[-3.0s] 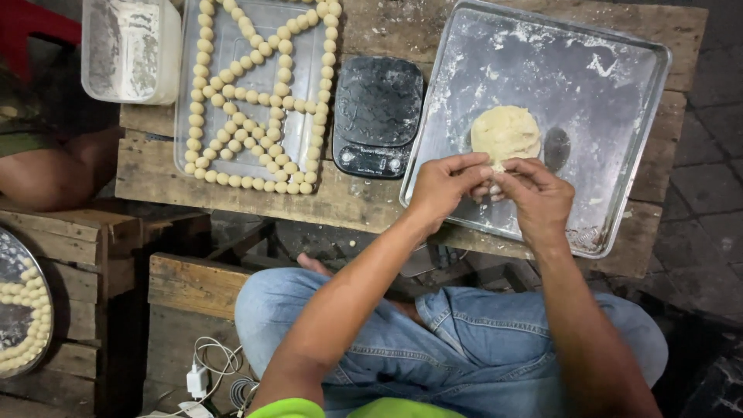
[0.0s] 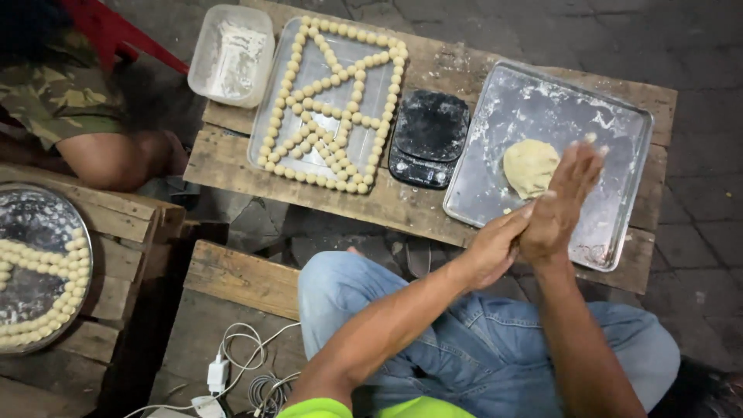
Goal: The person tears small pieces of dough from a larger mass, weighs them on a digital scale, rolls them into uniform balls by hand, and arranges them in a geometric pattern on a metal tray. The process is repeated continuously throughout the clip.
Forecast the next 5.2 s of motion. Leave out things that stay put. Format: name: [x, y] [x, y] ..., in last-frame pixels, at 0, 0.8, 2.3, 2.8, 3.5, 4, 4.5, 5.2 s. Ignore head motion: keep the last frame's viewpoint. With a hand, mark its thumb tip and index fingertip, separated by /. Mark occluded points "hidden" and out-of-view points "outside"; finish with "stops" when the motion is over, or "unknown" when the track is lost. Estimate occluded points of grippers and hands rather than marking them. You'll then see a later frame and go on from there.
small dough piece: hidden hidden hidden hidden hidden [540, 204] [510, 224] [491, 201]
left hand: [529, 212]/[543, 206] [277, 163]/[271, 155] [298, 160]/[289, 160] [363, 175]/[356, 168] [479, 246]/[490, 223] [491, 236]/[502, 225] [492, 242]/[500, 227] [492, 209]/[494, 194]
right hand: [542, 195]/[569, 149] [454, 289]/[466, 264] [454, 286]/[462, 265] [474, 270]/[478, 264] [524, 200]/[550, 190] [532, 205]/[542, 197] [512, 232]/[518, 224] [519, 230]/[512, 217]

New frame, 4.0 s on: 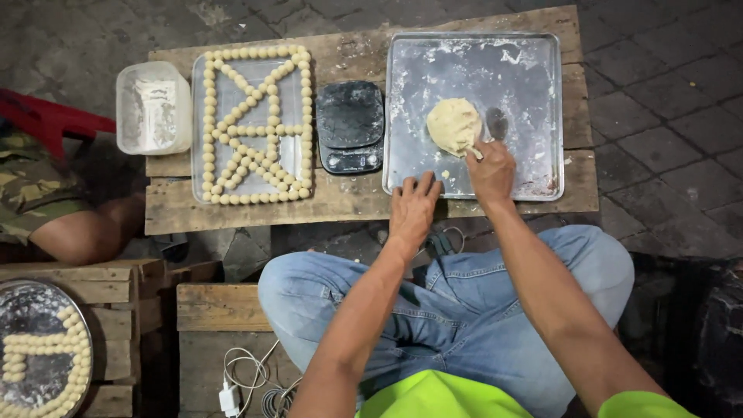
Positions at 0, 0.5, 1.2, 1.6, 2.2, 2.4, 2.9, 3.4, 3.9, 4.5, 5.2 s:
small dough piece: [476, 152] [450, 180] [415, 165] [356, 120] [351, 117] [351, 117] [351, 117] [351, 117] [351, 117] [352, 116] [431, 129]
left hand: [432, 198]/[439, 184] [438, 203]/[440, 186] [416, 172]/[413, 157] [351, 123]/[344, 108] [460, 195]/[461, 184] [456, 193]/[456, 182] [440, 188]/[451, 179] [432, 132]/[426, 121] [416, 125]/[415, 121] [355, 120]/[341, 112] [434, 135]/[429, 125]
right hand: [467, 156]/[474, 145] [452, 187]/[456, 178] [454, 183]/[447, 173] [469, 172]/[465, 166] [460, 132]/[473, 110] [457, 127]/[466, 109] [460, 115]/[465, 110] [438, 132]/[434, 123] stops

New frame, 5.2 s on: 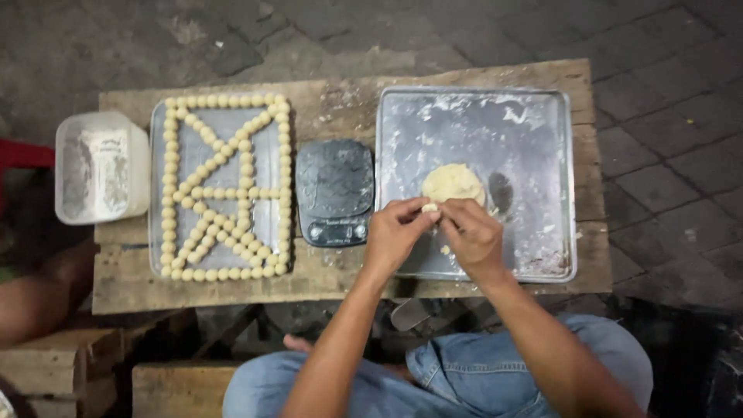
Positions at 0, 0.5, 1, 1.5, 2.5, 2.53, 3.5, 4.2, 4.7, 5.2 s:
small dough piece: [431, 209] [431, 207] [432, 215] [427, 208] [425, 211] [431, 214] [446, 266] [426, 298] [410, 326] [162, 288]
left hand: [435, 215]/[428, 201] [427, 211]/[424, 197] [424, 209]/[429, 211] [427, 208]/[427, 194] [434, 219]/[436, 211] [440, 226]/[444, 225] [431, 229]/[461, 216] [401, 300]/[423, 270] [422, 337]/[423, 305] [180, 277]/[163, 272]
right hand: [436, 215]/[436, 206] [436, 214]/[439, 200] [431, 222]/[435, 201] [430, 216]/[432, 202] [436, 217]/[439, 197] [448, 211]/[448, 190] [432, 273]/[441, 213] [416, 301]/[429, 249] [517, 361]/[537, 313] [494, 329]/[499, 305]

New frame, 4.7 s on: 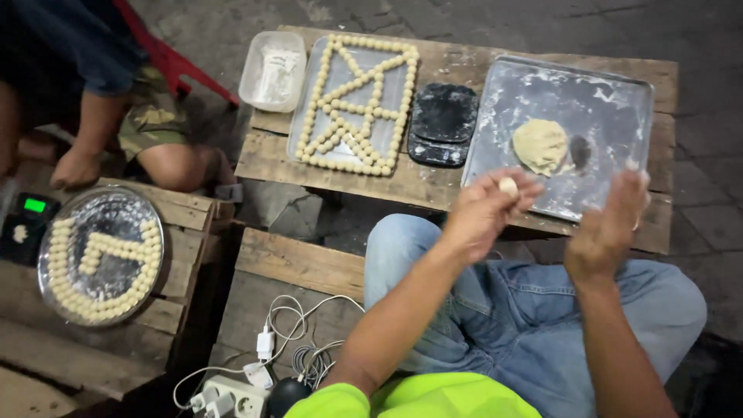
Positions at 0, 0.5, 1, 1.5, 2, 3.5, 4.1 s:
small dough piece: [507, 187] [302, 154] hidden hidden hidden hidden hidden
left hand: [516, 195]/[521, 174] [315, 152]/[306, 144] [316, 156]/[311, 149] [321, 151]/[314, 152] [316, 153]/[315, 153] [511, 216]/[513, 186] [505, 200]/[506, 202]
right hand: [592, 211]/[616, 176] [562, 230]/[569, 213] [562, 225]/[566, 212] [561, 227]/[567, 214] [560, 226]/[566, 214] [566, 190]/[584, 181] [540, 172]/[560, 161]

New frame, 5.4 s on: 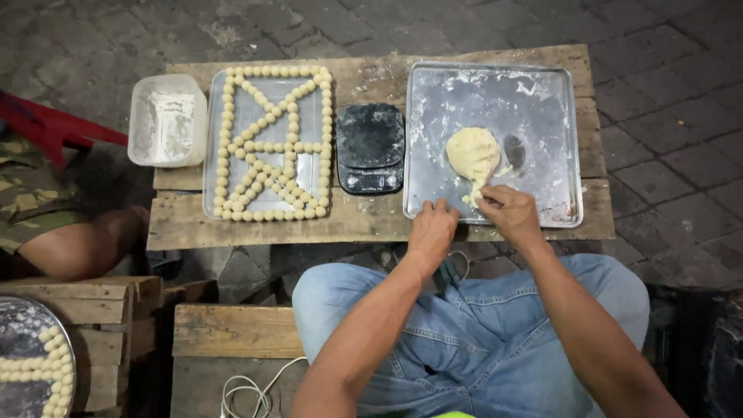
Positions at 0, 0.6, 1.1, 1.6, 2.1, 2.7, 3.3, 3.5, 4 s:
small dough piece: [477, 194] [457, 168] [380, 131] [375, 126] [375, 126] [375, 126] [373, 131] stops
left hand: [449, 221]/[451, 221] [456, 177]/[449, 165] [372, 137]/[368, 133] [342, 110]/[332, 100] [339, 105]/[328, 95] [364, 132]/[357, 114] [370, 146]/[360, 124] [371, 145]/[358, 124] [377, 142]/[357, 126]
right hand: [477, 202]/[479, 193] [475, 180]/[465, 168] [523, 151]/[507, 155] [526, 147]/[514, 150] [525, 148]/[515, 154] [521, 149]/[513, 153] [516, 150]/[508, 152] stops

